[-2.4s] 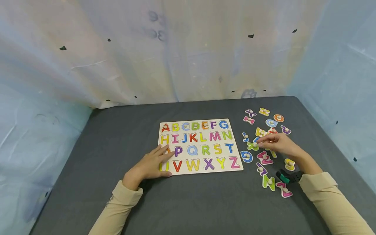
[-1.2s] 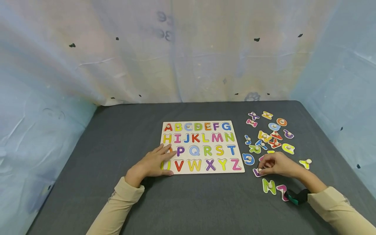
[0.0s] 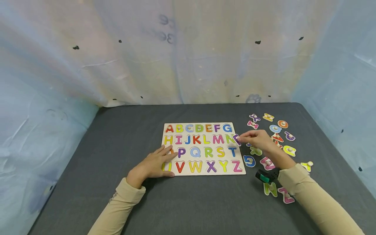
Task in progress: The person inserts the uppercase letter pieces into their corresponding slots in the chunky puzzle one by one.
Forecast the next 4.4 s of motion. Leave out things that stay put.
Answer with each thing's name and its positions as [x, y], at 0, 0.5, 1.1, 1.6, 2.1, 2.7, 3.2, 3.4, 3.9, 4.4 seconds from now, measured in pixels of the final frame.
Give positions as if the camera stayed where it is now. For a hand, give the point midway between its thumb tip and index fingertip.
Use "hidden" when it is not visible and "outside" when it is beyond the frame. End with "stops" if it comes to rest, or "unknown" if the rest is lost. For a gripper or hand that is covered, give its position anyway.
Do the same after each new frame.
purple letter F piece: [237, 140] [221, 127] [217, 128] stops
blue letter G piece: [250, 161] [250, 161] [250, 161] [250, 161] [250, 161] [250, 161] [249, 161] [250, 160] [250, 160] [246, 146]
right hand: [236, 139] [220, 126] [217, 127] [217, 128] [235, 128] [247, 156] [248, 161] [248, 160] [249, 161] [244, 146]

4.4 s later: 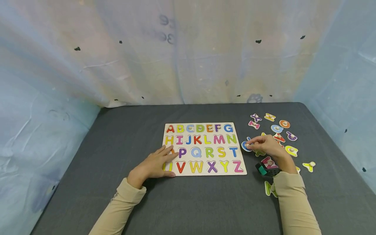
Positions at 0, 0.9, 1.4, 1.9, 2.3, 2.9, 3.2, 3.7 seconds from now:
blue letter G piece: [247, 146] [231, 128] stops
right hand: [245, 146] [231, 127] [226, 125] [225, 127] [225, 126] [225, 126] [224, 126] [237, 121]

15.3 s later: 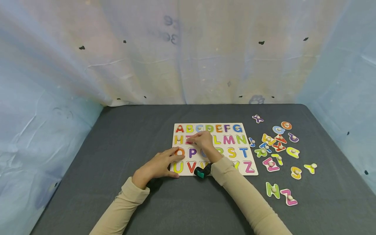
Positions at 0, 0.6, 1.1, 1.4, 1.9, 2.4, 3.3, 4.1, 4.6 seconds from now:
blue letter J piece: [251, 142] [251, 142] [251, 142] [251, 142] [251, 142] [252, 141] [251, 139] [226, 136] [209, 138]
right hand: [186, 140] [195, 138] [220, 133] [234, 133] [248, 135] [252, 140] [250, 138] [225, 134] [208, 137]

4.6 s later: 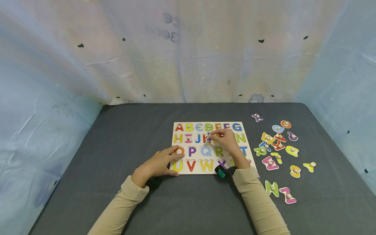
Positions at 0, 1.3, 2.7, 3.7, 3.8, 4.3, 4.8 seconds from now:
blue letter J piece: [209, 137] [199, 138] stops
red letter K piece: [278, 145] [278, 145] [278, 145] [278, 146] [278, 146] [276, 142] [247, 133]
right hand: [207, 136] [196, 138] [271, 136] [276, 148] [276, 148] [272, 145] [245, 133]

